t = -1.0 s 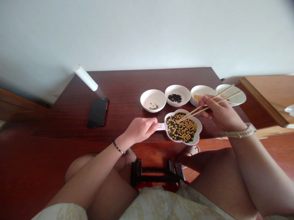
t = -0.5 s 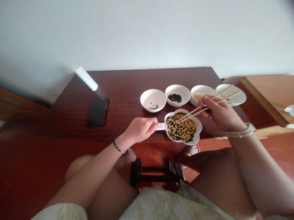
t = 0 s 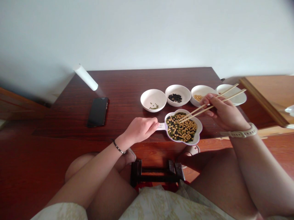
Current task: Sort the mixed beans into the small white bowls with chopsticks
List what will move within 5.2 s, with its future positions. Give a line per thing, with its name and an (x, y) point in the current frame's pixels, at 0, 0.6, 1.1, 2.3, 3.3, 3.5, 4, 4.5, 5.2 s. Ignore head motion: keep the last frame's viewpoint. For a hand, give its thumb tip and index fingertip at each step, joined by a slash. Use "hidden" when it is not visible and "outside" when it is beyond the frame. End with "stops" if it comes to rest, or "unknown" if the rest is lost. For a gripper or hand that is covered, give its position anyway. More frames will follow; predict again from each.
pair of wooden chopsticks: (211, 104) (198, 94) (200, 109) (203, 109) (203, 99) (205, 99) (196, 98) (112, 77) (98, 84)
left hand: (159, 124)/(153, 129) (158, 125)/(153, 129) (158, 124)/(153, 129) (158, 124)/(153, 129) (158, 125)/(153, 129) (158, 126)/(153, 129) (160, 134)/(151, 131) (156, 137)/(150, 131) (154, 139)/(149, 132)
right hand: (208, 95)/(208, 105) (201, 82)/(199, 92) (195, 100)/(194, 111) (199, 99)/(199, 110) (204, 87)/(202, 97) (205, 87)/(202, 98) (194, 87)/(191, 96) (98, 67)/(110, 81) (88, 79)/(97, 88)

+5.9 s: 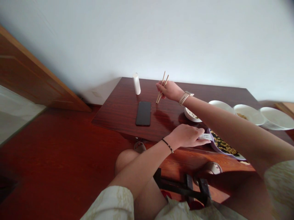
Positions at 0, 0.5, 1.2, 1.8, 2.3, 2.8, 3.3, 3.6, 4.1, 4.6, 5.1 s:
pair of wooden chopsticks: (162, 89) (172, 82) (268, 95) (270, 123) (270, 123) (266, 123) (263, 123) (266, 123) (264, 124) (262, 124) (283, 120)
left hand: (210, 143)/(199, 137) (211, 142)/(199, 136) (214, 140)/(202, 135) (213, 136)/(202, 134) stops
right hand: (155, 84)/(160, 92) (166, 77)/(170, 86) (257, 87)/(247, 99) (268, 113)/(259, 124) (270, 114)/(257, 125) (265, 113)/(256, 124) (263, 114)/(252, 126) (265, 113)/(256, 125) (263, 113)/(253, 125) (261, 114)/(252, 126) (286, 108)/(278, 120)

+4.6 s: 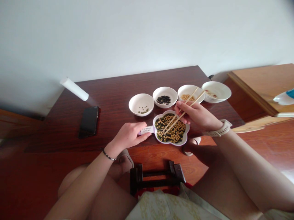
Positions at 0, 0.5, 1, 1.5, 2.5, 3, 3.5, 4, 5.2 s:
pair of wooden chopsticks: (182, 112) (195, 104) (235, 87) (229, 89) (209, 100) (207, 101) (202, 104) (187, 114) (183, 117)
right hand: (178, 102)/(177, 115) (194, 90)/(193, 104) (233, 77)/(231, 85) (228, 77)/(222, 88) (201, 92)/(199, 105) (201, 92)/(199, 105) (195, 96)/(193, 110) (182, 104)/(182, 117) (177, 109)/(176, 120)

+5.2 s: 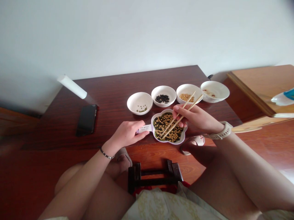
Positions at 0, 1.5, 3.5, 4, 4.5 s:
pair of wooden chopsticks: (181, 116) (181, 115) (184, 169) (189, 162) (195, 153)
right hand: (175, 107)/(174, 119) (175, 107)/(176, 120) (188, 191)/(215, 208) unknown

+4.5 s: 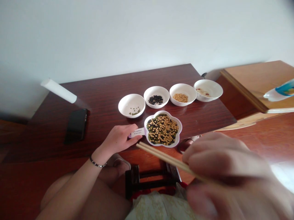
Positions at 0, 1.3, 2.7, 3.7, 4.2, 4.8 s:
pair of wooden chopsticks: (184, 167) (190, 108) (217, 91) (191, 107) (196, 103) (220, 91)
right hand: (187, 195)/(188, 198) (185, 98)/(185, 110) (216, 80)/(213, 89) (185, 98)/(185, 109) (192, 92)/(190, 103) (222, 78)/(217, 89)

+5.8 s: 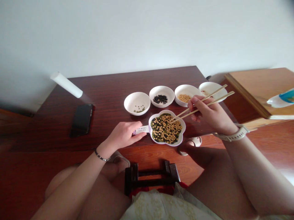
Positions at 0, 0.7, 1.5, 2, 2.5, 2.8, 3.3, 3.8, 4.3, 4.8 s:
pair of wooden chopsticks: (200, 106) (210, 100) (225, 93) (199, 106) (198, 106) (198, 105) (201, 104) (235, 90) (205, 104) (206, 103)
right hand: (193, 98)/(191, 110) (205, 90)/(203, 102) (225, 81)/(219, 91) (193, 97)/(190, 109) (191, 98)/(189, 110) (192, 97)/(190, 109) (195, 95)/(193, 107) (234, 78)/(231, 88) (198, 95)/(197, 107) (200, 94)/(198, 106)

